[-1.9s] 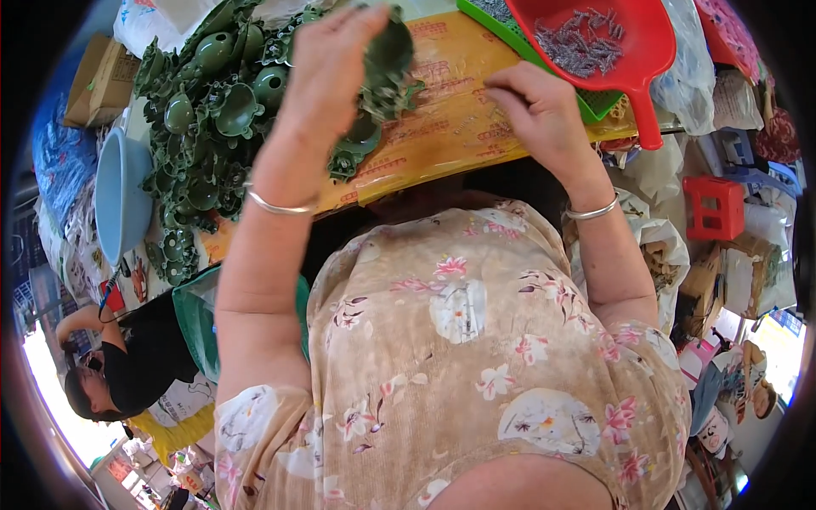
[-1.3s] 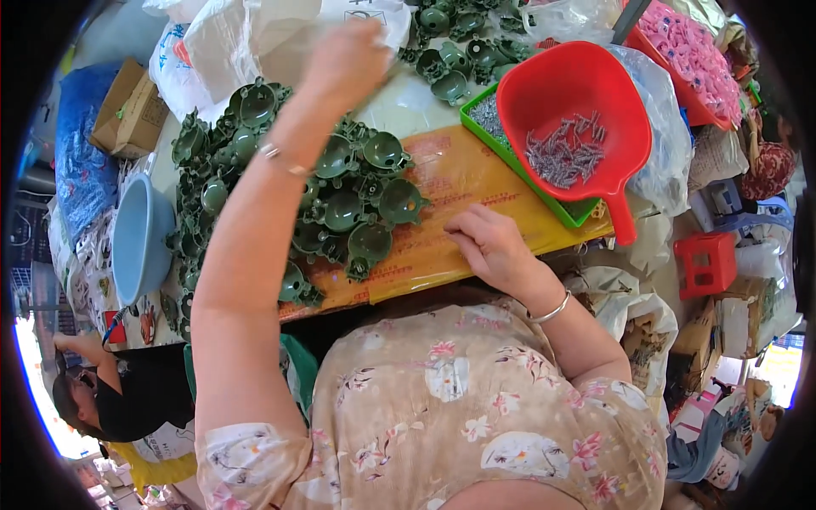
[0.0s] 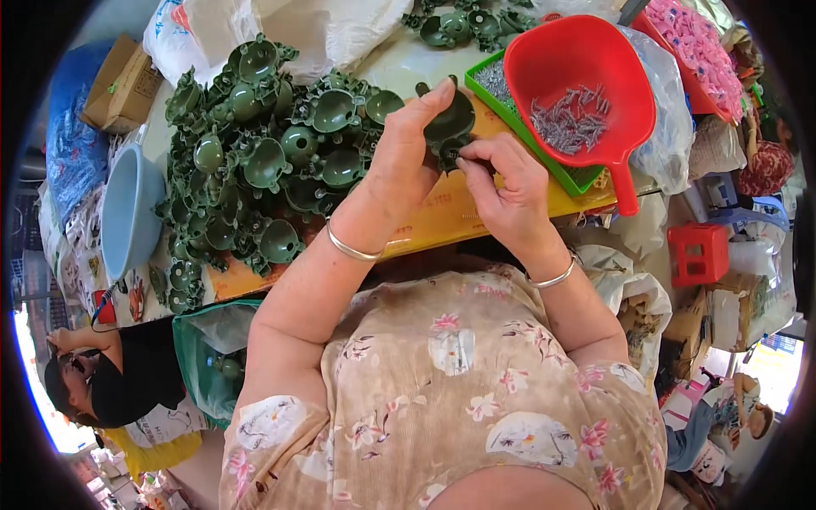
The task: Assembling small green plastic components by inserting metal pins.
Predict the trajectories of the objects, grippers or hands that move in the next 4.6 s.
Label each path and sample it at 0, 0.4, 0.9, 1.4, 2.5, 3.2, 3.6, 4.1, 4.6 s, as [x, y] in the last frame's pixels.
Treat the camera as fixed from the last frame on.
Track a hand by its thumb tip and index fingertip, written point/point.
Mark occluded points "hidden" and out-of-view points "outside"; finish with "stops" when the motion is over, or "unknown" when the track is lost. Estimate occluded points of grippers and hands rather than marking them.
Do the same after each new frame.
green plastic shell: [449, 120] [446, 137] [460, 144] [455, 159] hidden hidden hidden hidden hidden
green plastic shell: hidden hidden hidden hidden [459, 27] [461, 64] [442, 62] [451, 168] [436, 153]
small metal pin: hidden hidden hidden hidden hidden hidden hidden [475, 161] [453, 184]
left hand: [438, 84]/[464, 97] [439, 89]/[462, 100] [470, 104]/[478, 112] [457, 111]/[477, 123] [349, 35]/[338, 11] [448, 75]/[446, 59] [436, 76]/[453, 55] [450, 173]/[463, 154] [441, 133]/[442, 100]
right hand: [471, 160]/[469, 152] [468, 169]/[469, 162] [460, 182]/[458, 172] [459, 194]/[457, 181] [479, 223]/[476, 213] [474, 227]/[475, 218] [506, 182]/[505, 172] [477, 168]/[473, 161] [465, 188]/[466, 176]

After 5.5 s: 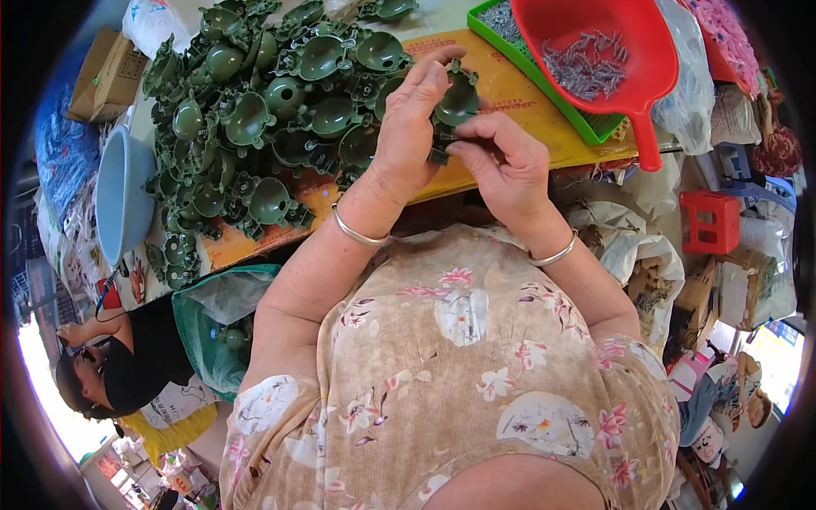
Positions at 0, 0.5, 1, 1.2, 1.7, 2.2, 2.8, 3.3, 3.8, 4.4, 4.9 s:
green plastic shell: [453, 105] [454, 114] [260, 2] [246, 5] [246, 5] [246, 5] [246, 5] [246, 5] [246, 5] hidden hidden
green plastic shell: [391, 8] [391, 8] [391, 8] [391, 8] [400, 16] [447, 57] [448, 91] [448, 92] [451, 101] hidden hidden
left hand: [437, 65]/[464, 54] [444, 80]/[467, 76] outside outside [383, 13]/[395, 3] [449, 44]/[474, 19] [447, 36]/[466, 52] [447, 41]/[471, 56] [453, 44]/[473, 59] outside outside
right hand: [458, 148]/[462, 135] [479, 134]/[476, 116] [510, 131]/[504, 121] [511, 120]/[509, 114] [496, 119]/[502, 116] [480, 101]/[475, 90] [466, 126]/[463, 116] [455, 136]/[456, 124] [481, 126]/[476, 107] [501, 148]/[503, 137] [486, 139]/[488, 126]

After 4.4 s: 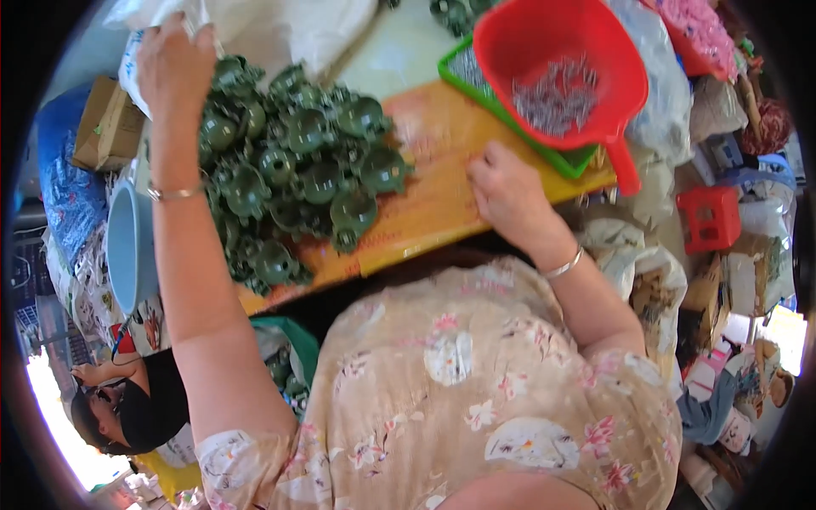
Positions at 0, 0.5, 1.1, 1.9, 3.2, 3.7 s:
bunch of green plastic shells: hidden outside outside [392, 50] hidden hidden
green plastic shell: hidden hidden hidden hidden [404, 141] [412, 155]
left hand: [221, 13]/[201, 3] outside outside [418, 1]/outside [399, 104]/[418, 95] [400, 113]/[427, 110]
right hand: [483, 188]/[484, 177] [466, 183]/[465, 171] [466, 208]/[466, 192] [471, 179]/[470, 168] [430, 176]/[426, 169] [436, 180]/[432, 175]

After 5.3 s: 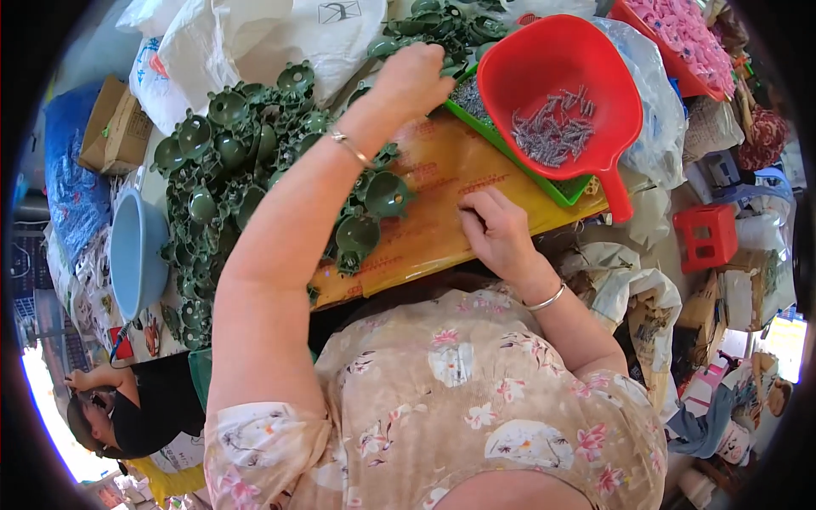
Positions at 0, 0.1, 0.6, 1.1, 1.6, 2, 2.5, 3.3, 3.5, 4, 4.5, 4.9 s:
green plastic shell: hidden hidden [428, 124] [422, 180] [432, 186] [434, 186] [434, 190] [237, 102] stops
green plastic shell: hidden hidden hidden [422, 100] [422, 100] [422, 100] [422, 100] [422, 100] [424, 111] [427, 139] [445, 208] [450, 209]
small metal pin: hidden hidden [455, 175] [438, 209] hidden hidden hidden hidden hidden hidden hidden hidden
left hand: [445, 75]/[433, 58] [461, 72]/[449, 64] [407, 96]/[401, 92] [412, 137]/[431, 133] [426, 142]/[441, 139] [428, 147]/[443, 146] [427, 153]/[442, 152] [357, 48]/[345, 32] [425, 90]/[412, 78] [405, 129]/[412, 121] [427, 205]/[434, 192] [426, 211]/[452, 175]
right hand: [466, 213]/[467, 206] [470, 209]/[468, 200] [465, 181]/[463, 172] [451, 210]/[447, 201] [448, 217]/[444, 211] [444, 222]/[442, 214] [442, 226]/[439, 223] [514, 203]/[516, 200] [502, 206]/[500, 198] [490, 182]/[491, 175] [467, 190]/[467, 181] [468, 203]/[468, 191]

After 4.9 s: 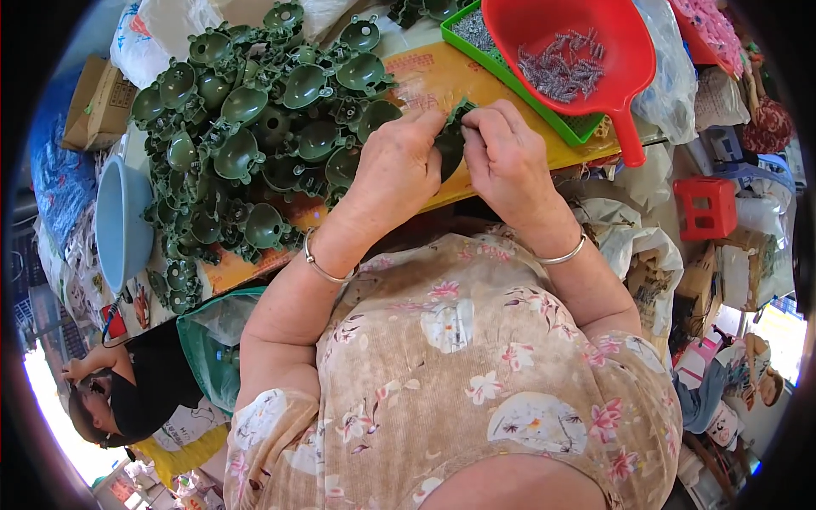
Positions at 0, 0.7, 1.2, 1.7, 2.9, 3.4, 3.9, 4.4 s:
green plastic shell: [449, 143] [453, 156] [453, 156] [377, 101] hidden hidden hidden hidden
green plastic shell: hidden hidden hidden hidden [414, 7] [431, 72] [430, 88] [432, 96]
left hand: [422, 145]/[450, 107] [433, 151]/[436, 142] [432, 153]/[434, 147] [360, 104]/[374, 83] outside [423, 49]/[445, 31] [421, 43]/[445, 54] [429, 51]/[447, 67]
right hand: [469, 136]/[468, 122] [466, 135]/[471, 126] [471, 137]/[474, 131] [508, 132]/[506, 122] [488, 149]/[483, 136] [453, 112]/[443, 106] [455, 128]/[453, 117] [447, 144]/[448, 128]

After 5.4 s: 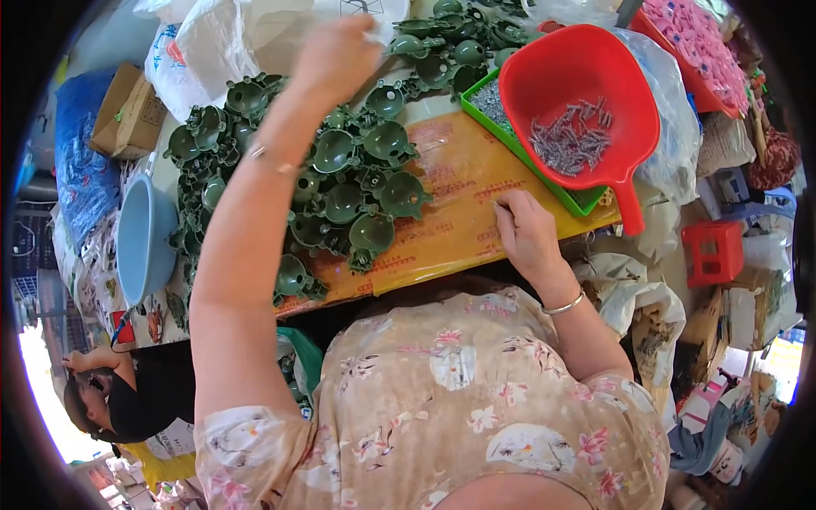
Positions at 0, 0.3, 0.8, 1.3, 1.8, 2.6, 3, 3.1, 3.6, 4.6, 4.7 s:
green plastic shell: [385, 101] [377, 101] [350, 92] hidden hidden [346, 67] stops
green plastic shell: hidden hidden hidden [423, 54] [392, 85] [452, 208] [450, 219] [448, 223] [209, 119] stops
green plastic shell: hidden hidden hidden hidden hidden hidden hidden hidden hidden [448, 104] [454, 121]
left hand: [369, 44]/[359, 29] [380, 87]/[390, 80] [339, 78]/[345, 71] [406, 62]/[424, 42] [412, 62]/[412, 70] [444, 210]/[457, 183] [442, 224]/[457, 197] [441, 226]/[457, 200] [203, 100]/[198, 98] [430, 102]/[440, 96] [432, 131]/[450, 123]
right hand: [500, 209]/[505, 204] [503, 212]/[504, 203] [503, 211]/[503, 203] [499, 214]/[499, 206] [508, 201]/[508, 193] [476, 194]/[479, 186] [472, 200]/[478, 197] [473, 207]/[475, 200] [542, 111]/[539, 106] [496, 212]/[501, 211] [503, 207]/[506, 206]

